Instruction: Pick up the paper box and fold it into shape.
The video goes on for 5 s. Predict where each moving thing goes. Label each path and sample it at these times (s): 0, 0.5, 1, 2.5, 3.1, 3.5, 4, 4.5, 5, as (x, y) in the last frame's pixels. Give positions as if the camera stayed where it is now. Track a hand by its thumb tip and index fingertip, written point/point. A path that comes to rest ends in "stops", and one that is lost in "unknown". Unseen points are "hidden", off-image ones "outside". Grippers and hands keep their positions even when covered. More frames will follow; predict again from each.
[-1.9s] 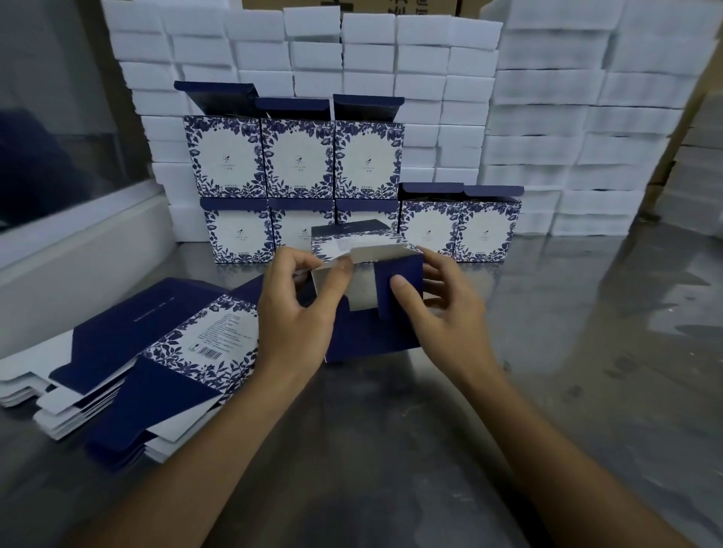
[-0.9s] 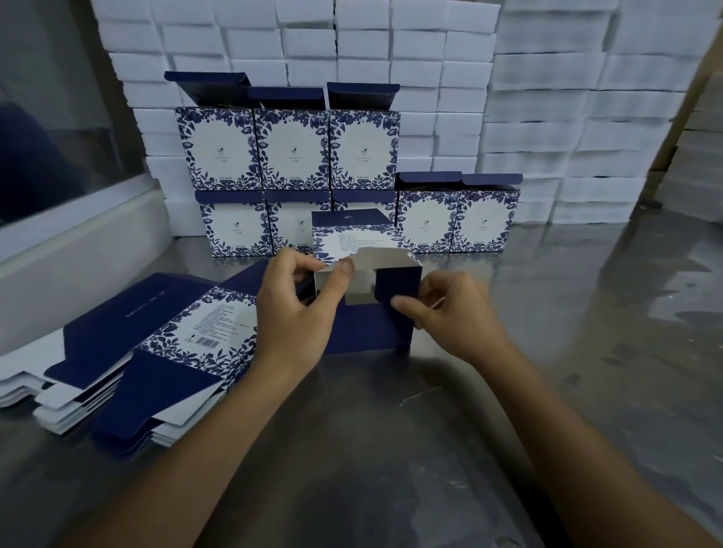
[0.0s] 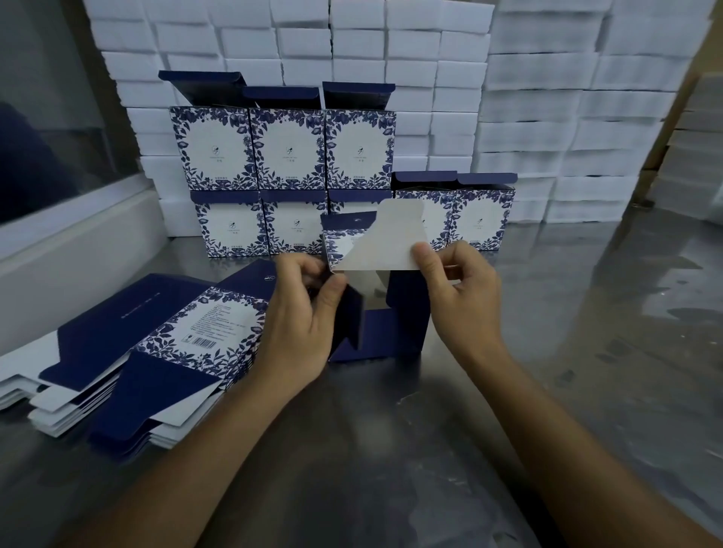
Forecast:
navy and white floral paper box: (376, 288) (372, 289) (372, 289) (360, 285) (362, 281) (362, 279) (357, 272) (374, 256) (367, 279)
left hand: (338, 268)/(324, 274) (346, 292)/(310, 323) (345, 321)/(313, 340) (330, 273)/(327, 269) (336, 286)/(325, 261) (347, 310)/(306, 248) (356, 307)/(307, 255) (318, 283)/(325, 275) (363, 301)/(317, 251)
right hand: (421, 244)/(433, 277) (411, 247)/(424, 276) (412, 247)/(421, 273) (380, 274)/(379, 263) (404, 265)/(403, 255) (371, 309)/(398, 247) (391, 269)/(405, 250) (420, 273)/(425, 271) (423, 271)/(415, 263)

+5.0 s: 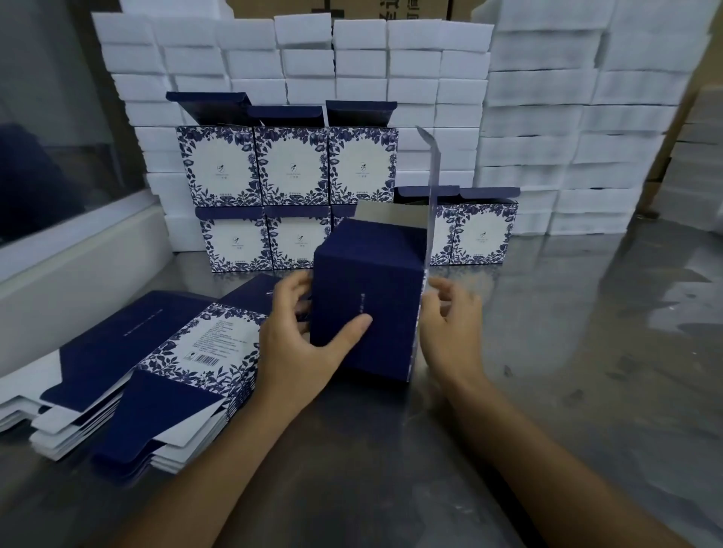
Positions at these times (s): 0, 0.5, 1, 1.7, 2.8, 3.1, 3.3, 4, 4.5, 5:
navy and white floral paper box: (371, 296) (387, 294) (378, 289) (367, 286) (389, 301) (385, 316) (383, 316) (345, 309) (336, 316) (352, 305)
left hand: (367, 320)/(321, 269) (377, 357)/(352, 299) (372, 356)/(336, 278) (358, 354)/(333, 279) (386, 318)/(341, 262) (322, 262)/(319, 272) (320, 266)/(321, 274) (291, 282)/(289, 291) (278, 287)/(287, 298) (301, 282)/(309, 297)
right hand: (427, 288)/(419, 279) (431, 264)/(417, 271) (447, 268)/(445, 288) (414, 288)/(425, 326) (445, 249)/(399, 266) (419, 255)/(391, 277) (421, 250)/(388, 270) (389, 274)/(386, 237) (369, 308)/(375, 262) (391, 292)/(394, 260)

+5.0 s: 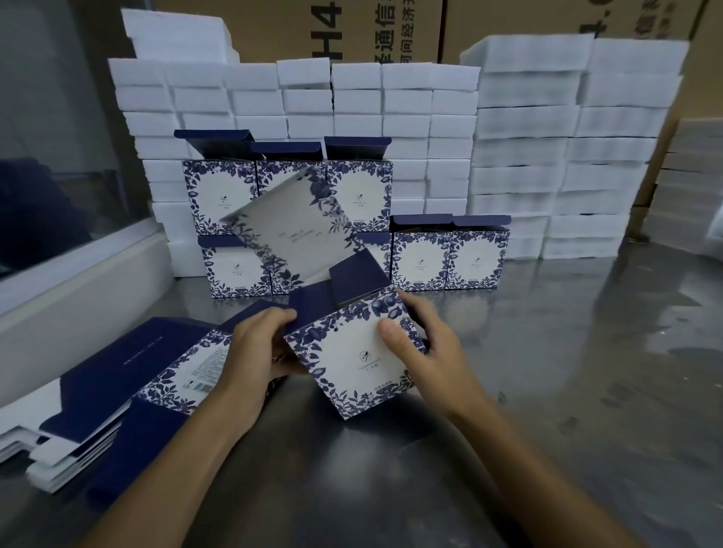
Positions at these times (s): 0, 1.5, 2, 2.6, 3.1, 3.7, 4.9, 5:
navy and white floral paper box: (348, 333) (355, 338) (363, 334) (363, 337) (364, 336) (367, 341) stops
left hand: (298, 310)/(307, 325) (317, 307)/(302, 284) (315, 304)/(326, 284) (336, 319)/(340, 301) (333, 317)/(338, 299) (308, 316)/(321, 294) (323, 317)/(305, 280) (317, 313)/(297, 271)
right hand: (385, 322)/(388, 289) (421, 288)/(417, 291) (403, 292)/(406, 282) (352, 319)/(348, 307) (386, 312)/(386, 302) (418, 303)/(426, 276) (353, 350)/(420, 266) (367, 330)/(433, 255)

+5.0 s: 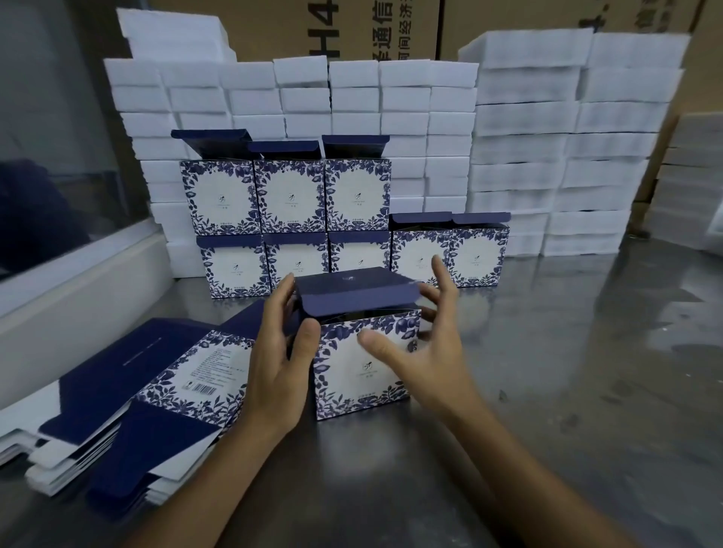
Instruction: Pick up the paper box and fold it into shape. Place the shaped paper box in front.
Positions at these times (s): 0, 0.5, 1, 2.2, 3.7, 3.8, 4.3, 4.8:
navy and white floral paper box: (361, 342) (360, 341) (363, 341) (369, 317) (421, 191) stops
navy and white floral paper box: (176, 365) (176, 365) (176, 365) (176, 365) (176, 365) (176, 365) (184, 375) (195, 344)
left hand: (315, 314)/(294, 271) (326, 322)/(331, 294) (330, 324)/(333, 302) (350, 329)/(343, 285) (289, 351)/(269, 334) (289, 351)/(267, 334) (283, 346)/(269, 345) (269, 354)/(279, 350)
right hand: (366, 330)/(432, 254) (374, 318)/(375, 303) (353, 317)/(351, 306) (333, 358)/(424, 275) (395, 269)/(411, 281) (396, 293)/(406, 302) (396, 349)/(395, 357) (352, 314)/(332, 333)

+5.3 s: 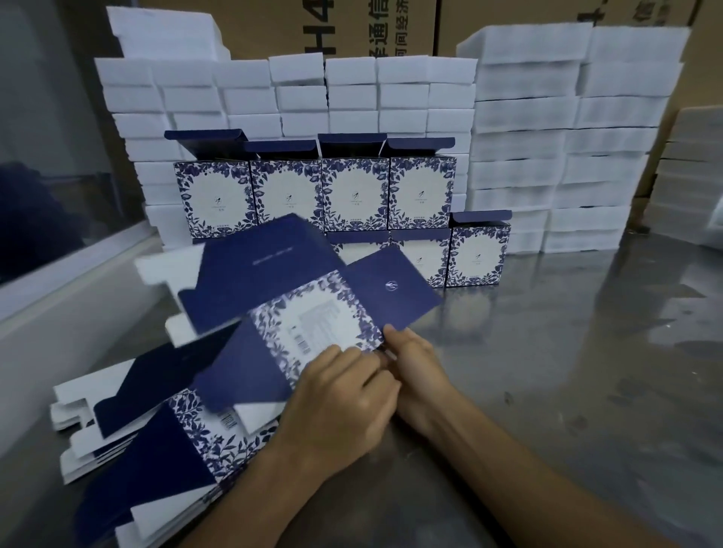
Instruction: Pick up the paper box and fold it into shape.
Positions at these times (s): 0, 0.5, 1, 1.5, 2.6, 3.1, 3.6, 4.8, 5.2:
navy and white floral paper box: (288, 296) (414, 288) (386, 335) (375, 282) hidden hidden (335, 310) (367, 287) (366, 285)
left hand: (387, 373)/(375, 393) (351, 378)/(348, 369) (325, 354)/(291, 293) (302, 316)/(303, 300) unknown
right hand: (378, 327)/(376, 327) (492, 321)/(483, 325) (471, 305)/(450, 317) (471, 270)/(430, 261) unknown

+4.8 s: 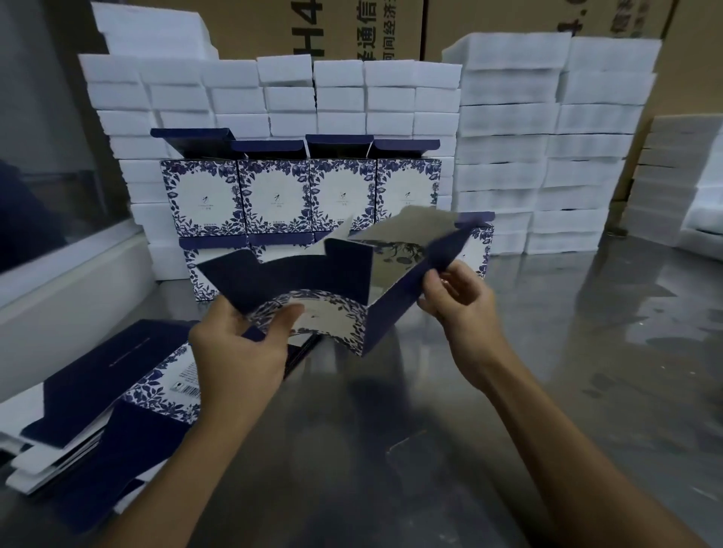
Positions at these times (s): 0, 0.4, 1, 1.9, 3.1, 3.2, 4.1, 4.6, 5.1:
navy and white floral paper box: (350, 282) (350, 280) (363, 295) (332, 296) (331, 302) (331, 299) (339, 297) (337, 301) (343, 316)
left hand: (301, 306)/(275, 303) (296, 303)/(269, 279) (307, 312)/(306, 273) (244, 299)/(269, 312) (300, 327)/(306, 352) (306, 330)/(312, 353) (327, 337)/(326, 366) (321, 339)/(320, 369) (326, 328)/(280, 266)
right hand: (423, 272)/(418, 265) (428, 267)/(425, 260) (397, 287)/(406, 243) (424, 285)/(414, 274) (387, 308)/(402, 326) (378, 308)/(387, 340) (372, 318)/(379, 359) (402, 308)/(414, 342) (413, 279)/(391, 268)

